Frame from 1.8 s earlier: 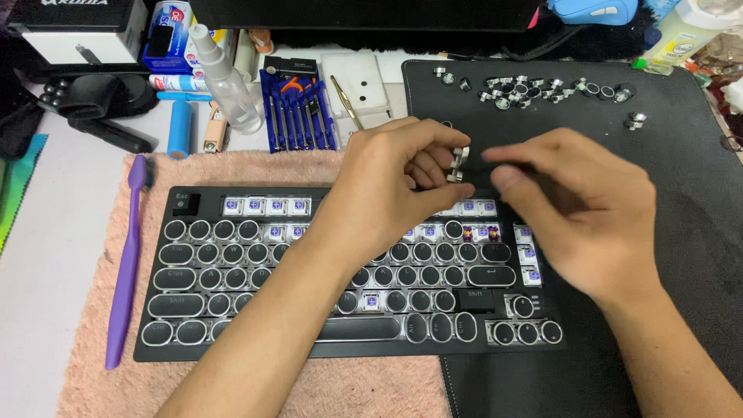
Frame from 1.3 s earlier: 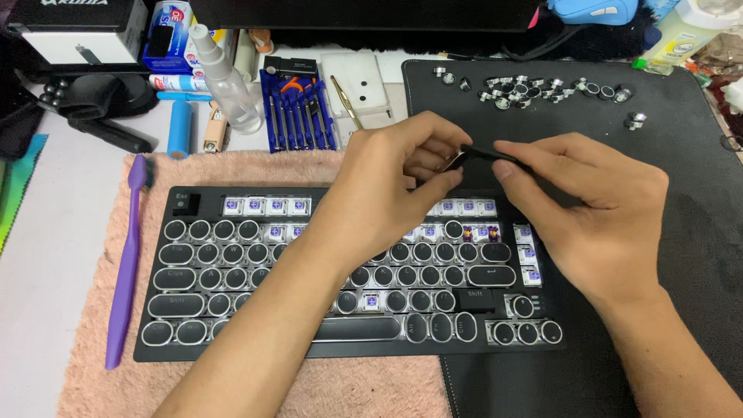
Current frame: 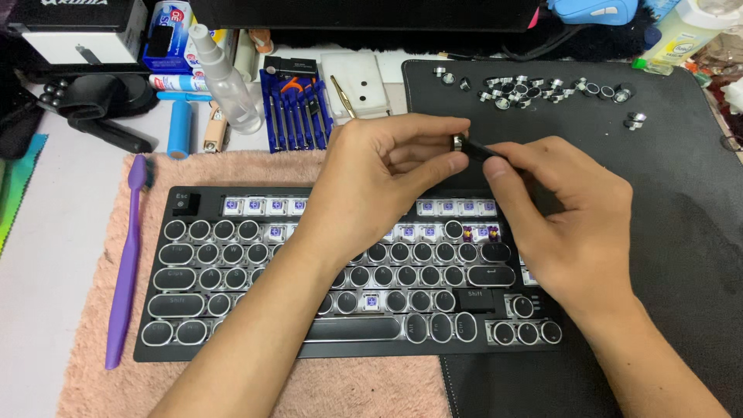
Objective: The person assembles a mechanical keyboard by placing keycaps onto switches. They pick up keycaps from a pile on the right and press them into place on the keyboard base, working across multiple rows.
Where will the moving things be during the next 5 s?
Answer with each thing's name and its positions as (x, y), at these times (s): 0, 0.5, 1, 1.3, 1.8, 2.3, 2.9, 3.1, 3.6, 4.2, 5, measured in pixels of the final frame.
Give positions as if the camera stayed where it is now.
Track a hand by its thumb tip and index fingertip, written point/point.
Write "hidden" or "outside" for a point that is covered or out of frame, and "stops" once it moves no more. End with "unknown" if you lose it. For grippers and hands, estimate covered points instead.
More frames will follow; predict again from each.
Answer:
small black cleaning brush: (497, 157) (502, 168) (511, 172) (516, 177) (548, 138) (559, 138) (569, 131) (586, 123) (722, 95) (684, 81) (596, 174)
oblong black keycap with chrome rim: (459, 143) (461, 138) (464, 140) (468, 138) (457, 161) (479, 189) (492, 232) (497, 231) (494, 232) stops
black round volume knob: (627, 89) (627, 89) (627, 89) (627, 89) (627, 89) (627, 89) (627, 89) (627, 89) (627, 89) (627, 89) (526, 155)
left hand: (467, 162)/(471, 125) (464, 156)/(474, 117) (467, 161)/(477, 118) (469, 159)/(476, 117) (468, 172)/(483, 143) (495, 216)/(507, 179) (489, 244)/(440, 253) (487, 253)/(458, 260) (429, 248)/(455, 275) (493, 231)/(492, 199) (510, 186)/(526, 117)
right hand: (495, 162)/(484, 151) (489, 169)/(483, 163) (492, 167)/(487, 162) (491, 171)/(490, 164) (546, 137)/(544, 142) (558, 137)/(558, 146) (570, 134)/(572, 142) (597, 134)/(588, 135) (715, 116)/(729, 90) (652, 92)/(656, 61) (544, 171)/(532, 139)

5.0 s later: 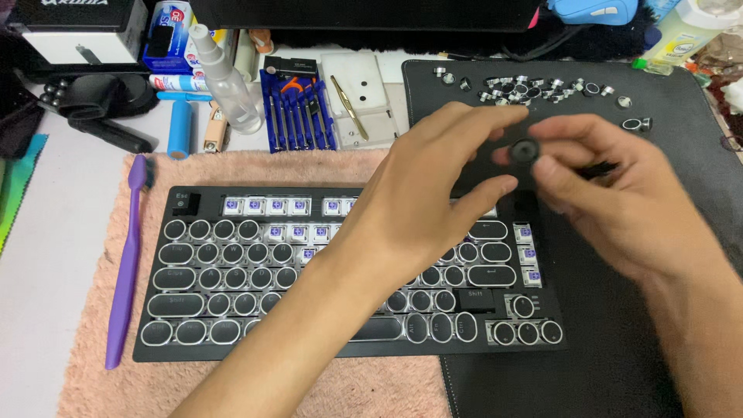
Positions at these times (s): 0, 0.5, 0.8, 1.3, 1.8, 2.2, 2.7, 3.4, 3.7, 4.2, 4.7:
small black cleaning brush: (594, 171) (633, 146) (606, 143) (606, 156) (551, 156) (549, 164) (550, 156) (553, 163) (554, 156) (552, 154) (572, 150)
black round volume knob: (525, 152) (513, 162) (519, 168) (509, 160) (504, 161) (500, 163) (500, 165) (501, 155) (500, 156) (505, 157) (500, 164)
left hand: (509, 182)/(524, 113) (509, 173)/(516, 153) (526, 188)/(520, 162) (517, 182)/(514, 156) (514, 181)/(511, 154) (507, 181)/(508, 151) (501, 179)/(513, 150) (507, 173)/(509, 143) (505, 173)/(509, 143) (512, 176)/(515, 146) (519, 184)/(508, 163)
right hand: (543, 168)/(531, 136) (627, 116)/(583, 120) (619, 122)/(579, 114) (581, 155)/(625, 174) (554, 163)/(539, 143) (538, 170)/(534, 157) (549, 154)/(531, 147) (532, 161)/(521, 152) (543, 159)/(538, 151) (554, 151)/(547, 145) (574, 141)/(569, 141)

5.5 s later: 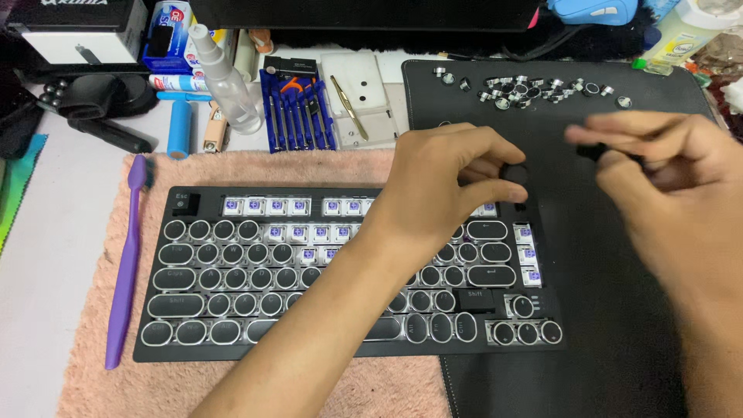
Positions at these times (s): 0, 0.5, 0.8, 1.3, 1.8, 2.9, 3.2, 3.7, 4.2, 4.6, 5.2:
small black cleaning brush: (606, 153) (640, 159) (601, 179) (606, 176) hidden (667, 160) (664, 161) (660, 175) (636, 185) (648, 177) (648, 179)
black round volume knob: (513, 175) (539, 176) (539, 173) (544, 183) (519, 200) (524, 204) stops
left hand: (526, 197)/(521, 167) (530, 171)/(553, 164) (529, 170)/(553, 162) (535, 179)/(532, 128) (500, 168)/(521, 148) (526, 194)/(489, 204) (527, 190)/(494, 200) (480, 186)/(512, 179) (479, 194)/(515, 201) (482, 199)/(532, 173) (481, 198)/(531, 193)
right hand: (607, 155)/(646, 172) (605, 160)/(588, 142) (555, 184)/(543, 157) (562, 184)/(557, 164) (526, 210)/(519, 190) (616, 127)/(601, 145) (612, 128)/(601, 147) (599, 163)/(581, 143) (579, 177)/(560, 163) (595, 164)/(577, 151) (593, 166)/(576, 155)

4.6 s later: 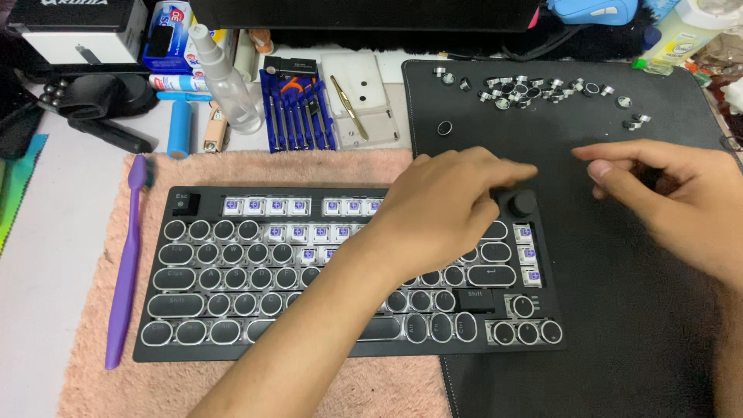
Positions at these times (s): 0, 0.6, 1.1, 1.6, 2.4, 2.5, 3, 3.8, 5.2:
small black cleaning brush: (648, 176) (648, 178) (644, 179) (654, 162) (667, 140) (643, 142) (627, 144) (596, 148) (546, 162)
round black keycap with chrome rim: (630, 124) (630, 124) (630, 124) (630, 124) (591, 122) (585, 121) (516, 173) (499, 146) (509, 142)
left hand: (482, 198)/(532, 172) (481, 197)/(531, 192) (475, 197)/(506, 215) (475, 198)/(533, 195) (478, 199)/(513, 208) (478, 196)/(509, 175) (502, 187)/(519, 160) (493, 151)/(509, 136) (520, 159)/(506, 145)
right hand: (595, 163)/(577, 150) (592, 165)/(576, 155) (591, 167)/(573, 157) (645, 145)/(637, 140) (632, 116)/(627, 113) (587, 122)/(585, 115) (522, 184)/(539, 146) (583, 141)/(601, 106) (540, 164)/(521, 138)

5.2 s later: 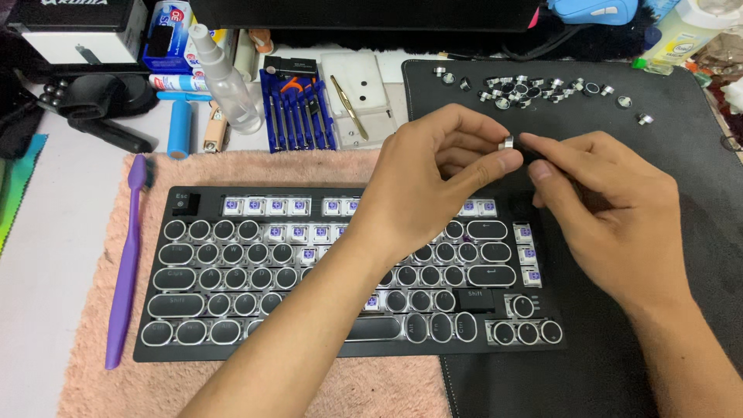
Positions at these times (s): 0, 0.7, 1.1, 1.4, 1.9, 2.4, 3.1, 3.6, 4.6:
small black cleaning brush: (546, 163) (534, 169) (563, 155) (602, 143) (590, 207) (613, 214) hidden hidden hidden
round black keycap with chrome rim: (509, 143) (504, 165) (508, 165) (523, 156) (528, 171) (531, 189) (542, 275) stops
round black keycap with chrome rim: (644, 118) (644, 118) (644, 118) (644, 118) (644, 118) (644, 118) (644, 118) (644, 118) (551, 176)
left hand: (520, 160)/(505, 146) (513, 185)/(509, 165) (520, 183)/(515, 158) (516, 163)/(527, 159) (520, 165)/(512, 211) (527, 179)/(492, 221) (543, 271)/(544, 202) (540, 279)/(536, 200) (539, 197)/(543, 160)
right hand: (539, 165)/(521, 138) (545, 162)/(533, 161) (562, 150)/(558, 149) (606, 137)/(622, 129) (598, 179)/(543, 166) (538, 197)/(532, 178) (558, 283)/(531, 270) (585, 207)/(587, 200) (557, 184)/(593, 155)

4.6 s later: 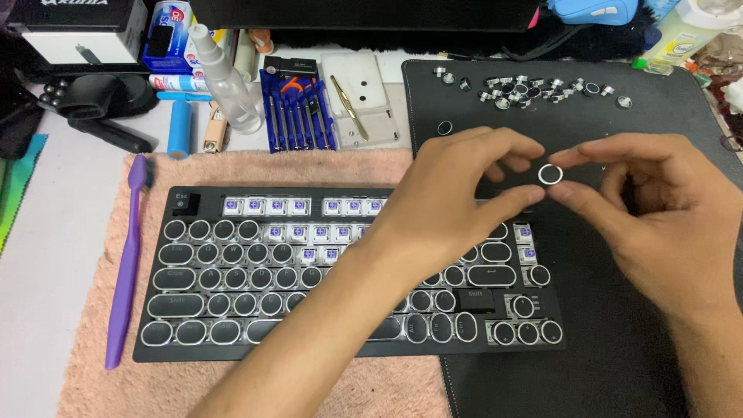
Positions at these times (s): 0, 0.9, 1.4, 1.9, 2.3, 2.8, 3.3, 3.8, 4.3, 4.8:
small black cleaning brush: hidden (612, 165) (581, 162) (590, 162) (586, 167) (621, 185) (619, 227) (598, 240) (604, 225) (671, 113)
round black keycap with chrome rim: (550, 174) (537, 169) (532, 169) (535, 166) (537, 156) (547, 165) (550, 234) (532, 252) stops
left hand: (539, 195)/(542, 158) (544, 190)/(542, 139) (541, 188)/(534, 131) (550, 184)/(544, 165) (535, 164)/(544, 153) (545, 169)/(547, 166) (524, 154)/(534, 161) (521, 163)/(527, 173) (525, 174)/(529, 181) (522, 172)/(529, 177)
right hand: (557, 183)/(592, 154) (607, 171)/(668, 85) (581, 159)/(591, 152) (592, 160)/(606, 148) (590, 169)/(608, 157) (630, 156)/(608, 165) (560, 238)/(539, 228) (535, 247)/(526, 261) (533, 243)/(552, 254) (625, 103)/(632, 103)

